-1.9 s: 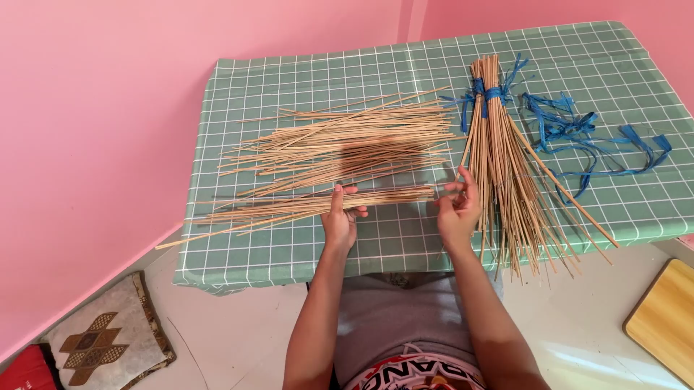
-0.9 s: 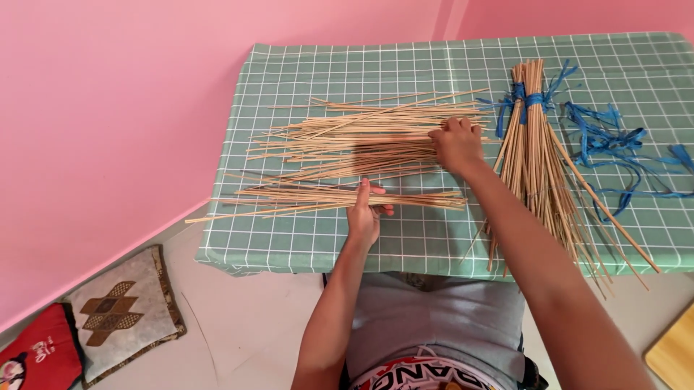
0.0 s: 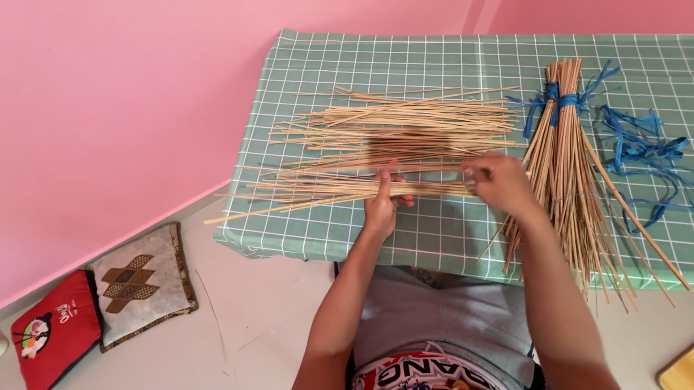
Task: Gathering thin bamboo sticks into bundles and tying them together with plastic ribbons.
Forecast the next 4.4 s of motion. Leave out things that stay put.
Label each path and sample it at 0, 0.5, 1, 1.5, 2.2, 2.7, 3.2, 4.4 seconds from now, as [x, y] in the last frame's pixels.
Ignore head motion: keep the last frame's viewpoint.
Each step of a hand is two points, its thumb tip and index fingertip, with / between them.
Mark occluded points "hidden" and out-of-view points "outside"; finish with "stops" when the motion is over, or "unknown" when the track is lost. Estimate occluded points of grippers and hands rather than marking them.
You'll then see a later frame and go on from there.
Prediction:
left hand: [382, 170]/[397, 168] [380, 172]/[395, 172] [375, 170]/[392, 174] [373, 170]/[391, 174] [375, 170]/[392, 175] [376, 171]/[390, 179] stops
right hand: [470, 173]/[460, 168] [455, 184]/[456, 179] [511, 199]/[568, 169] [508, 205]/[558, 175] [503, 207]/[558, 180] [503, 190]/[535, 176] [494, 220]/[506, 210] outside

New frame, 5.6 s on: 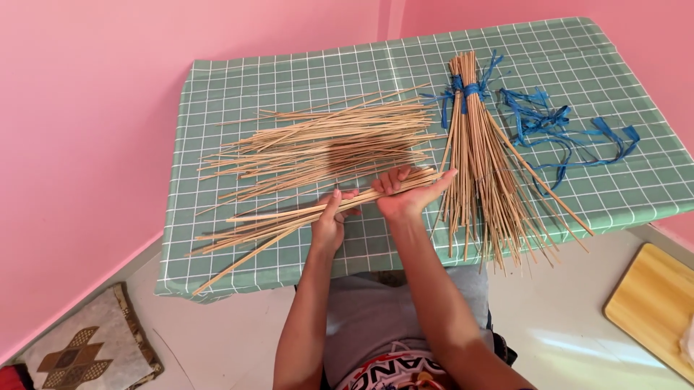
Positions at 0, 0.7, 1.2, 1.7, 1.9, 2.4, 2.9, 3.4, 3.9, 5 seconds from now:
thin bamboo stick: hidden hidden hidden hidden hidden hidden hidden hidden [324, 151] [329, 196]
left hand: [336, 191]/[351, 194] [338, 191]/[354, 198] [327, 187]/[347, 198] [311, 189]/[349, 195] [318, 189]/[351, 197] stops
right hand: [459, 170]/[410, 180] [458, 170]/[422, 188] [443, 176]/[414, 191] [432, 180]/[411, 197] [433, 181]/[412, 197] [461, 165]/[438, 167] [387, 165]/[384, 154] [384, 156]/[386, 152] [392, 142]/[393, 140] [415, 178]/[414, 154]

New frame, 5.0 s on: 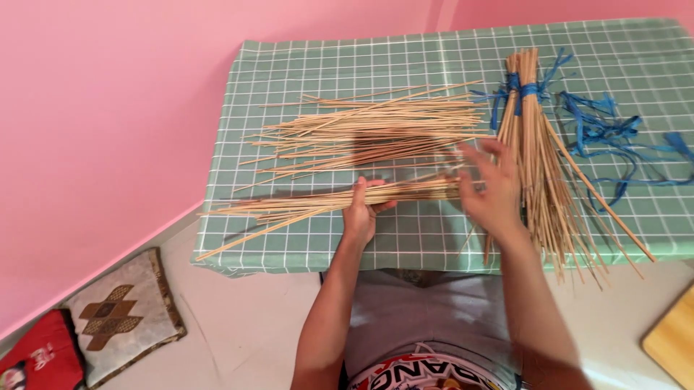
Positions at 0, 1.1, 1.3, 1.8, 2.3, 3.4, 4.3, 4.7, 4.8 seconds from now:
left hand: [357, 179]/[381, 182] [354, 179]/[376, 185] [351, 179]/[373, 184] [350, 178]/[372, 183] [353, 179]/[373, 185] [351, 178]/[374, 192] [380, 187]/[377, 195] [372, 183]/[388, 195] [373, 182]/[388, 196]
right hand: [460, 177]/[463, 151] [483, 199]/[518, 155] [492, 203]/[540, 165] [472, 205]/[499, 168] [433, 181]/[432, 173] [412, 200]/[412, 200] [403, 212]/[414, 215] [402, 209]/[412, 209] [402, 209]/[411, 209]

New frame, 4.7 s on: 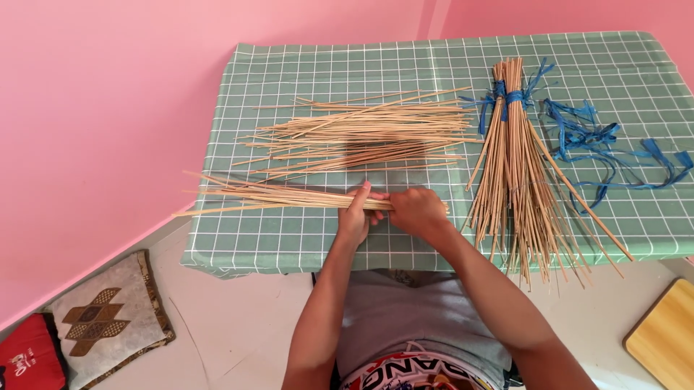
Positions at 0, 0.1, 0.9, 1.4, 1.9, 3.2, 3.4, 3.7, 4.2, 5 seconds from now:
thin bamboo stick: hidden hidden hidden [368, 143] [388, 151] [357, 188] hidden hidden hidden hidden
left hand: [365, 183]/[381, 195] [366, 183]/[380, 197] [365, 182]/[379, 199] [360, 180]/[377, 194] [359, 181]/[374, 179] [350, 180]/[367, 182] stops
right hand: [395, 209]/[404, 209] [395, 210]/[403, 209] [413, 156]/[413, 149] [429, 141]/[427, 143] [449, 150]/[443, 147] [474, 197]/[494, 161] [469, 201]/[497, 162] [469, 202]/[514, 164] [468, 202]/[492, 165] [460, 206]/[477, 171]

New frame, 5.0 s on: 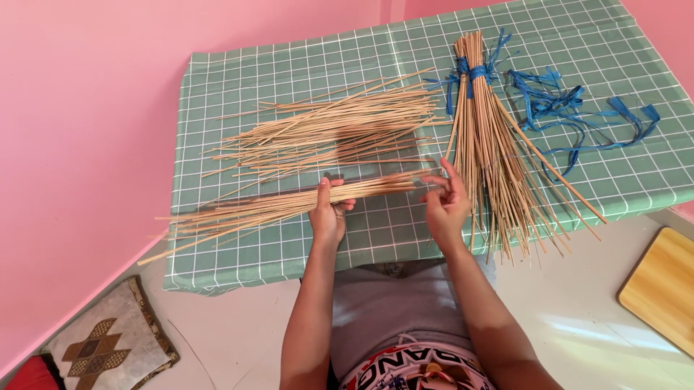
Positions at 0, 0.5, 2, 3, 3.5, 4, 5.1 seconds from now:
right hand: [432, 195]/[443, 159] [426, 194]/[442, 157] [411, 184]/[438, 157] [431, 162]/[392, 160] [415, 169]/[392, 173] [433, 161]/[402, 156] [418, 149]/[413, 149]

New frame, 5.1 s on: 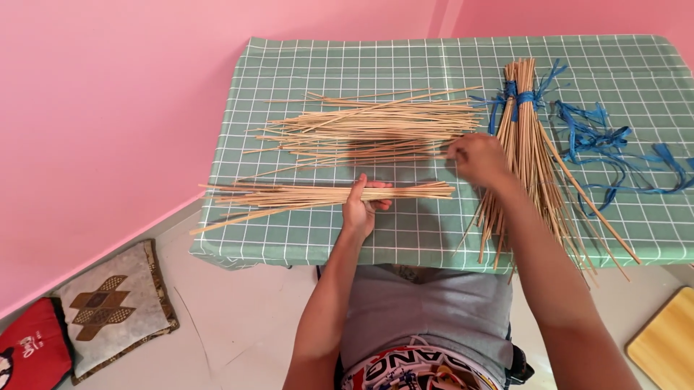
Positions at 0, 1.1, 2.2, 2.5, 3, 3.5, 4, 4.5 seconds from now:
thin bamboo stick: hidden hidden hidden hidden hidden [360, 149] [351, 176] [366, 179]
left hand: [360, 175]/[383, 184] [361, 174]/[381, 180] [363, 175]/[382, 183] [360, 175]/[382, 186] [364, 177]/[384, 188] [364, 177]/[383, 186] [362, 174]/[377, 167] [359, 174]/[375, 179]
right hand: [459, 157]/[453, 157] [472, 193]/[510, 159] [453, 184]/[462, 172] [441, 189]/[454, 176] [434, 152]/[433, 141] [443, 148]/[443, 147] [438, 177]/[426, 174] [476, 182]/[490, 152]

